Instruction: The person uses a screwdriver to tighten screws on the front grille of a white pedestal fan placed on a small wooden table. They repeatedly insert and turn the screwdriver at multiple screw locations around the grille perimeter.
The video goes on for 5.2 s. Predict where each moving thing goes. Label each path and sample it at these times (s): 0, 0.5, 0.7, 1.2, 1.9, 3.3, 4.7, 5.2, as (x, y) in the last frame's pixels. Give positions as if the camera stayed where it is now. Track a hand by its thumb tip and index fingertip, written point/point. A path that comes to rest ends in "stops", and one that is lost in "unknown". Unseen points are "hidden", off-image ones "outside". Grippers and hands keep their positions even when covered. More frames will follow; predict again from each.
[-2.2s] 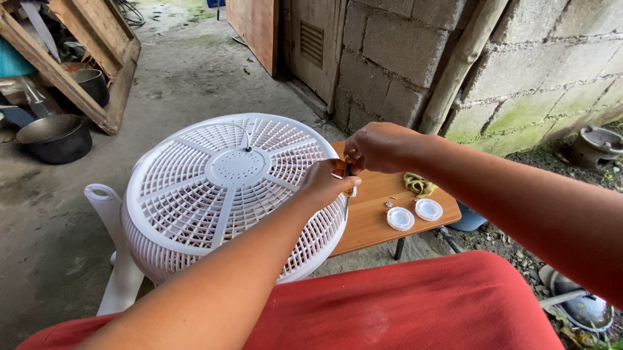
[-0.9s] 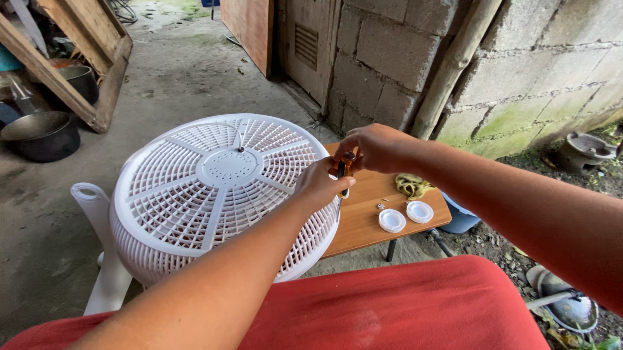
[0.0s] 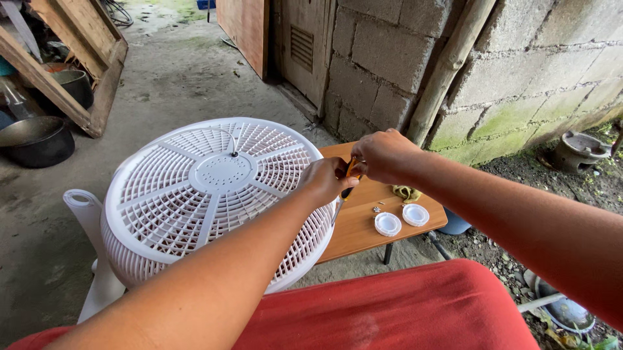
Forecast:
amber-handled screwdriver: (346, 185) (337, 194) (334, 187) (334, 192) (339, 188) (338, 182) (339, 184) (337, 190)
left hand: (358, 182)/(347, 171) (352, 188)/(335, 175) (351, 186)/(337, 168) (348, 188)/(343, 178) (358, 190)/(341, 177) (361, 186)/(345, 179) (358, 190)/(339, 178) (344, 188)/(336, 177)
right hand: (357, 171)/(360, 163) (326, 177)/(361, 179) (336, 181)/(341, 170) (334, 177)/(343, 170) (335, 183)/(340, 169) (342, 184)/(339, 167) (353, 177)/(333, 169) (340, 174)/(337, 162)

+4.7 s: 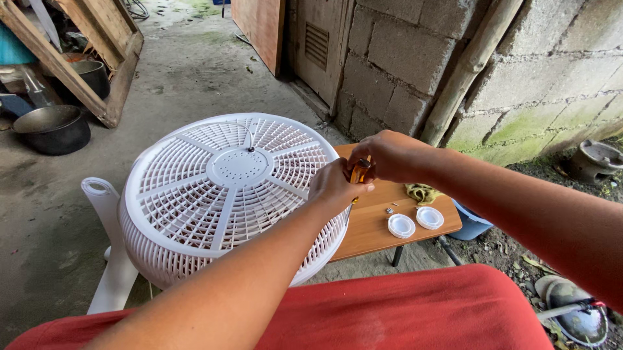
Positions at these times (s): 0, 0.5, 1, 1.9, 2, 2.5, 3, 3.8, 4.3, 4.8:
amber-handled screwdriver: (355, 183) (351, 189) (352, 192) (372, 174) (375, 185) (376, 215) (369, 222) (368, 232) stops
left hand: (373, 190)/(354, 177) (359, 187)/(351, 176) (363, 188)/(352, 174) (365, 180)/(353, 155) (361, 200)/(355, 173) (357, 239)/(356, 224) (352, 239)/(356, 217) (305, 240)/(304, 198) (290, 256)/(293, 209) (317, 233)/(309, 189)
right hand: (370, 177)/(350, 168) (357, 173)/(354, 161) (353, 175)/(355, 163) (375, 172)/(373, 157) (378, 189)/(373, 173) (376, 234)/(371, 214) (377, 248)/(363, 229) (325, 226)/(343, 203) (317, 220)/(336, 192) (330, 243)/(340, 246)

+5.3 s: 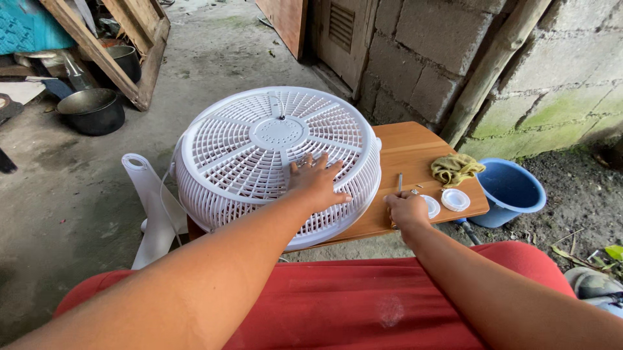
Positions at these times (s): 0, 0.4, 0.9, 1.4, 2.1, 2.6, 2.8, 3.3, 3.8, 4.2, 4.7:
amber-handled screwdriver: (398, 196) (398, 196) (398, 196) (398, 196) (398, 196) (398, 196) (398, 196) (398, 196) (402, 185) (402, 185) (404, 175)
left hand: (351, 200)/(342, 160) (351, 201)/(342, 161) (351, 201)/(342, 160) (340, 216)/(336, 168) (348, 211)/(336, 162) (352, 202)/(339, 159) (369, 192)/(359, 159) (408, 207)/(412, 192) (402, 219)/(398, 205) (407, 220)/(400, 202) (404, 199)/(394, 185)
right hand: (387, 198)/(387, 202) (362, 217)/(367, 217) (374, 220)/(379, 220) (378, 236)/(375, 224) (350, 171)/(373, 162) (384, 179)/(384, 169) (394, 188)/(391, 183) (425, 190)/(427, 186) (419, 191)/(413, 187) (416, 191)/(417, 189) (419, 196)/(420, 190)

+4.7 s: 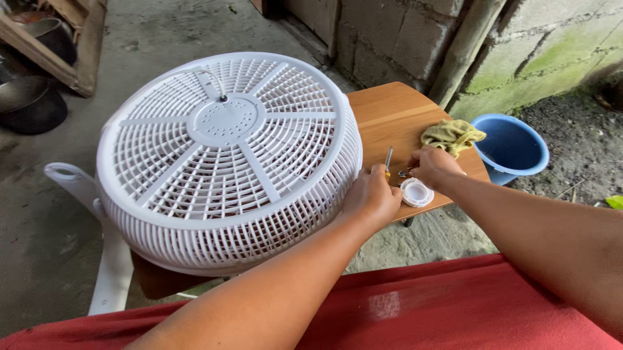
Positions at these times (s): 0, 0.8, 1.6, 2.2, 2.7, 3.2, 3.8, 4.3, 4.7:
amber-handled screwdriver: (386, 171) (381, 166) (374, 190) (324, 196) (326, 168) (312, 185) (313, 192) (332, 189) (343, 185)
small screw: hidden (407, 137) (413, 152) (387, 177) (384, 176) (366, 190) (333, 231) (332, 229) hidden
left hand: (392, 188)/(378, 169) (380, 174)/(372, 166) (369, 193)/(362, 182) (319, 169)/(318, 179) (317, 143)/(315, 146) (306, 159)/(304, 160) (323, 170)/(312, 167) (350, 179)/(336, 165) (360, 185)/(346, 167)
right hand: (411, 173)/(412, 166) (418, 134)/(414, 134) (426, 148)/(415, 146) (401, 170)/(392, 170) (394, 171)/(387, 171) (378, 187)/(368, 180) stops

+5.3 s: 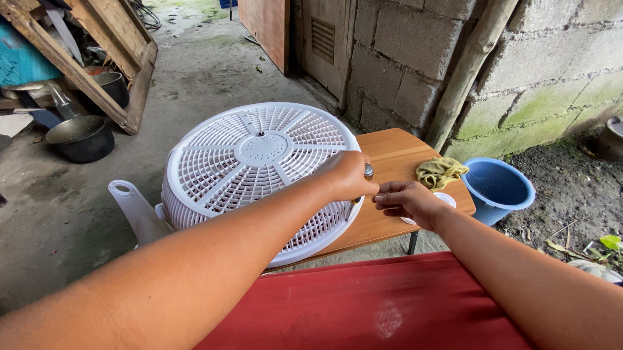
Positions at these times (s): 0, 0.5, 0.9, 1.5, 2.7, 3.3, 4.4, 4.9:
amber-handled screwdriver: (363, 183) (359, 179) (354, 178) (356, 178) (348, 180) (358, 178) (350, 183) (349, 182)
left hand: (373, 190)/(362, 173) (365, 187)/(361, 174) (371, 186)/(354, 173) (373, 183)/(349, 165) (359, 174)/(341, 140) (376, 183)/(358, 170) (363, 175)/(341, 153) (367, 183)/(342, 169)
right hand: (378, 197)/(374, 195) (373, 169)/(365, 154) (352, 169)/(367, 160) (352, 168)/(370, 165) (355, 165)/(331, 157) (347, 161)/(373, 164) (344, 169)/(339, 151) (333, 166)/(365, 171)

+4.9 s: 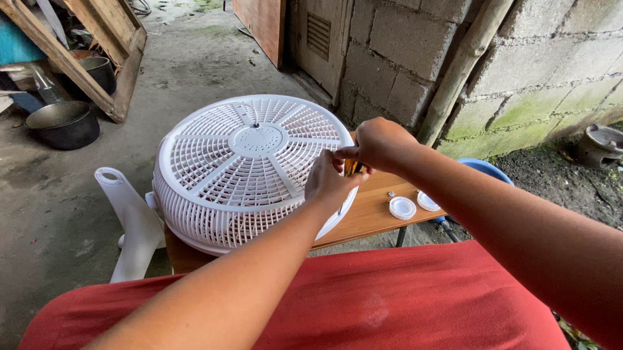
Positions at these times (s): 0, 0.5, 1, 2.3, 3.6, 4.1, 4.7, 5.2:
right hand: (334, 158)/(365, 165) (353, 159)/(351, 152) (330, 157)/(358, 157) (337, 161)/(364, 155) (337, 162)/(356, 154) (352, 166)/(351, 153) (340, 164)/(356, 153) (341, 162)/(358, 154)

